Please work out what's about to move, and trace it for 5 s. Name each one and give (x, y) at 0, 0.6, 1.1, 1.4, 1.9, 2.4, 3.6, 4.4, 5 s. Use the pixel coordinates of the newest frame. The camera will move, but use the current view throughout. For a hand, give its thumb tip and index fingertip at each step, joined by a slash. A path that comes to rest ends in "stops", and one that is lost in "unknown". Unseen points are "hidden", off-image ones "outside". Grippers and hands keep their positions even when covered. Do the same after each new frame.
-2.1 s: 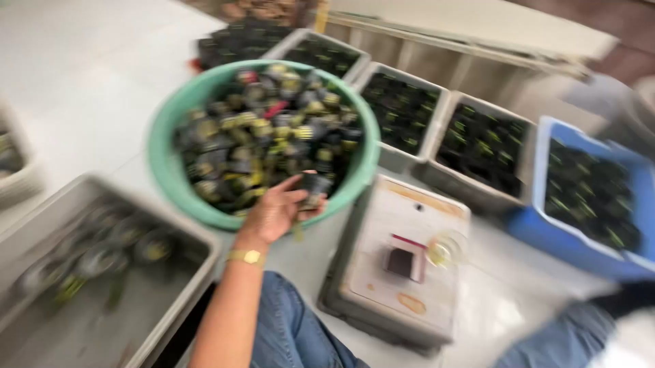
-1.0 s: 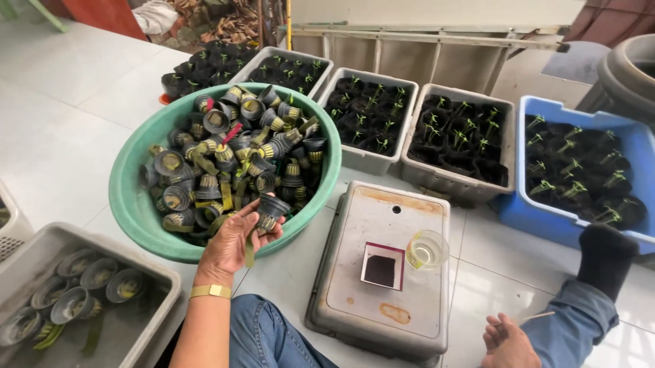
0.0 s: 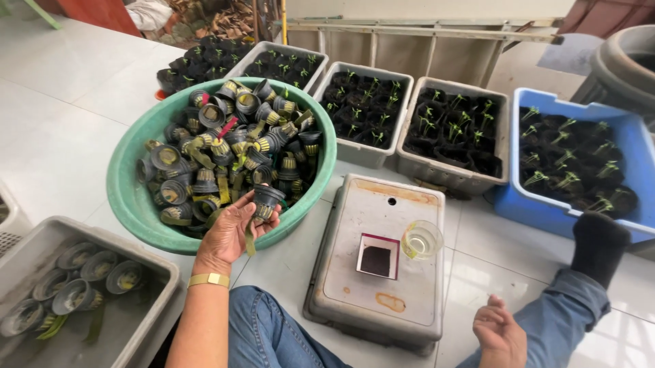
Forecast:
black net pot with olive wick: (265, 201) (264, 205) (369, 242) (406, 275) (415, 288) (417, 292) (420, 295) (418, 296) (413, 295)
thin wooden skewer: (512, 298) (494, 283) (525, 291) (538, 342) outside outside outside outside outside
left hand: (249, 203)/(265, 191) (250, 209)/(264, 188) (351, 251)/(368, 232) (394, 287)/(398, 248) (407, 306)/(405, 255) (409, 313)/(406, 259) (406, 308)/(403, 256) (406, 311)/(409, 269) (408, 315)/(404, 271)
right hand: (501, 303)/(502, 299) (490, 280)/(486, 277) (450, 298)/(441, 290) (460, 322)/(464, 308) (455, 332)/(462, 317) (459, 338)/(462, 327) (463, 340)/(467, 327) (459, 343)/(460, 328) (456, 341)/(461, 325)

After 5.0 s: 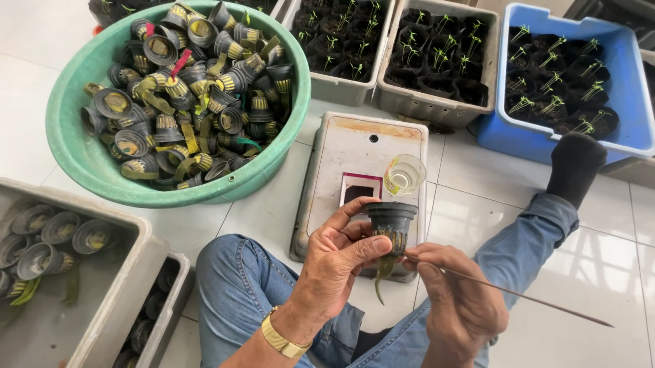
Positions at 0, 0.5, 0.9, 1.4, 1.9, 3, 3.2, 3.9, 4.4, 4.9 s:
thin wooden skewer: (507, 290) (511, 284) (516, 279) (522, 283) (536, 290) (521, 271) (516, 281) (516, 287) (496, 280) (507, 281)
left hand: (384, 244)/(381, 205) (385, 244)/(378, 196) (379, 242)/(376, 187) (382, 238)/(388, 193) (388, 238)/(386, 196) (382, 233)/(374, 183) (386, 236)/(376, 188) (389, 234)/(383, 199) stops
right hand: (431, 265)/(436, 250) (432, 254)/(435, 244) (439, 256)/(442, 244) (441, 256)/(446, 245) (458, 257)/(462, 246) (443, 251)/(444, 239) (443, 256)/(447, 244) (440, 257)/(445, 245) (423, 257)/(427, 245) (432, 257)/(436, 243)

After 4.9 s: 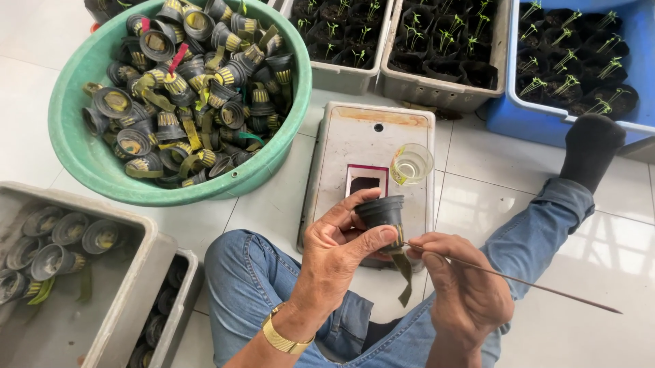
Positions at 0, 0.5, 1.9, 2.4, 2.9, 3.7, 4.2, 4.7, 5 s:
black net pot with olive wick: (382, 219) (387, 220) (386, 217) (394, 221) (395, 220) (402, 227) (403, 227) (401, 229) (396, 231)
thin wooden skewer: (513, 278) (503, 249) (528, 283) (524, 281) (526, 290) (546, 282) (544, 296) (537, 292) (527, 288)
left hand: (389, 233)/(380, 195) (390, 234)/(375, 184) (387, 231)/(381, 194) (394, 238)/(390, 197) (399, 242)/(385, 190) (399, 246)/(398, 200) (400, 245)/(397, 200) (397, 248)/(396, 202) (393, 244)/(390, 202)
right hand: (434, 254)/(437, 240) (441, 246)/(438, 235) (445, 254)/(450, 241) (442, 252)/(448, 240) (444, 256)/(450, 243) (453, 263)/(458, 249) (453, 260)/(460, 247) (449, 259)/(456, 247) (439, 260)/(446, 248)

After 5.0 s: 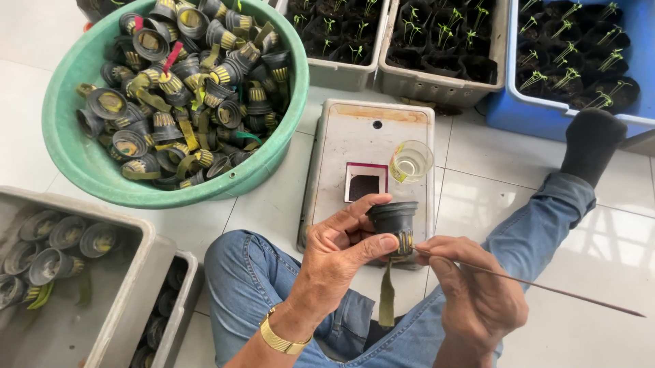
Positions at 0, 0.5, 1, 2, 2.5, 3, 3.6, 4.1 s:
black net pot with olive wick: (394, 226) (397, 226) (388, 219) (397, 223) (393, 222) (373, 228) (331, 205) (298, 218)
thin wooden skewer: (527, 282) (532, 284) (529, 285) (526, 284) (550, 304) (525, 254) (460, 280) (419, 296)
left hand: (392, 240)/(388, 197) (395, 246)/(390, 194) (389, 233)/(383, 193) (404, 243)/(394, 197) (394, 257)/(374, 190) (371, 257)/(365, 201) (334, 226)/(328, 185) (313, 228)/(301, 192)
right hand: (438, 255)/(445, 243) (441, 256)/(448, 243) (443, 256)/(449, 244) (437, 254)/(446, 241) (462, 264)/(462, 255) (442, 271)/(434, 256) (370, 273)/(373, 260) (379, 321)/(375, 315)

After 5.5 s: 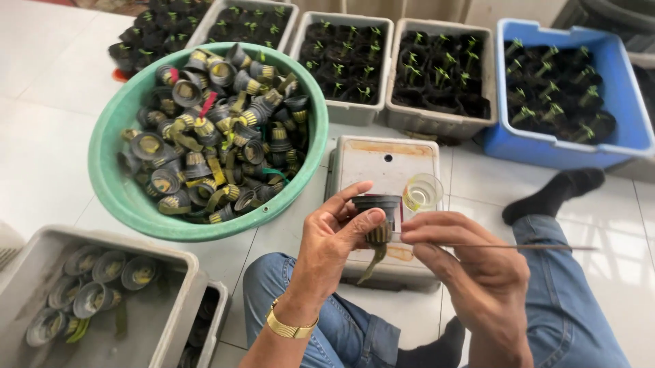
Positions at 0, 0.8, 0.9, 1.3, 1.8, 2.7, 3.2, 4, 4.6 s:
black net pot with olive wick: (378, 217) (420, 202) (423, 200) (355, 201) (340, 245) (361, 263) (361, 263) (350, 251) (355, 251)
thin wooden skewer: (501, 246) (542, 241) (538, 236) (577, 185) (466, 172) (437, 169) (455, 157) (464, 150) (474, 148)
left hand: (376, 215)/(370, 185) (421, 205)/(412, 175) (424, 203)/(414, 173) (367, 221)/(348, 176) (344, 262)/(334, 227) (360, 273)/(370, 255) (357, 272)/(365, 255) (344, 261)/(348, 237) (351, 265)/(354, 240)
right hand: (420, 248)/(410, 237) (465, 229)/(467, 213) (461, 226)/(461, 211) (535, 184)/(533, 177) (456, 177)/(448, 179) (433, 176)/(430, 175) (444, 163)/(439, 164) (452, 155)/(446, 154) (466, 150)/(457, 151)

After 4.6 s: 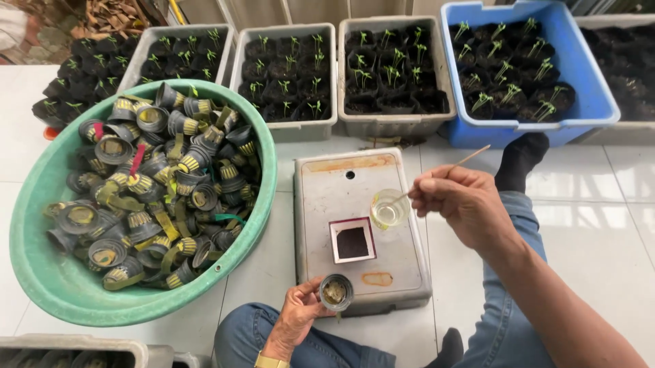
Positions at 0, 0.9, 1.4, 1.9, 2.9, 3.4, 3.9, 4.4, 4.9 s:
black net pot with olive wick: (336, 292) (334, 292) (335, 294) (350, 348) hidden hidden hidden (371, 346) (336, 284)
thin wooden skewer: (438, 177) (439, 193) (438, 196) (440, 223) (506, 314) (503, 312) (487, 291) (460, 229) (415, 188)
left hand: (333, 310)/(334, 280) (333, 308)/(334, 280) (333, 311)/(335, 282) (331, 359)/(350, 321) outside outside outside (356, 367)/(369, 326) (335, 302)/(333, 274)
right hand: (430, 180)/(422, 181) (442, 195)/(431, 202) (440, 199)/(431, 207) (433, 233)/(421, 232) (488, 306)/(473, 301) (473, 302)/(464, 298) (460, 290)/(449, 280) (454, 226)/(444, 221) (406, 193)/(409, 192)

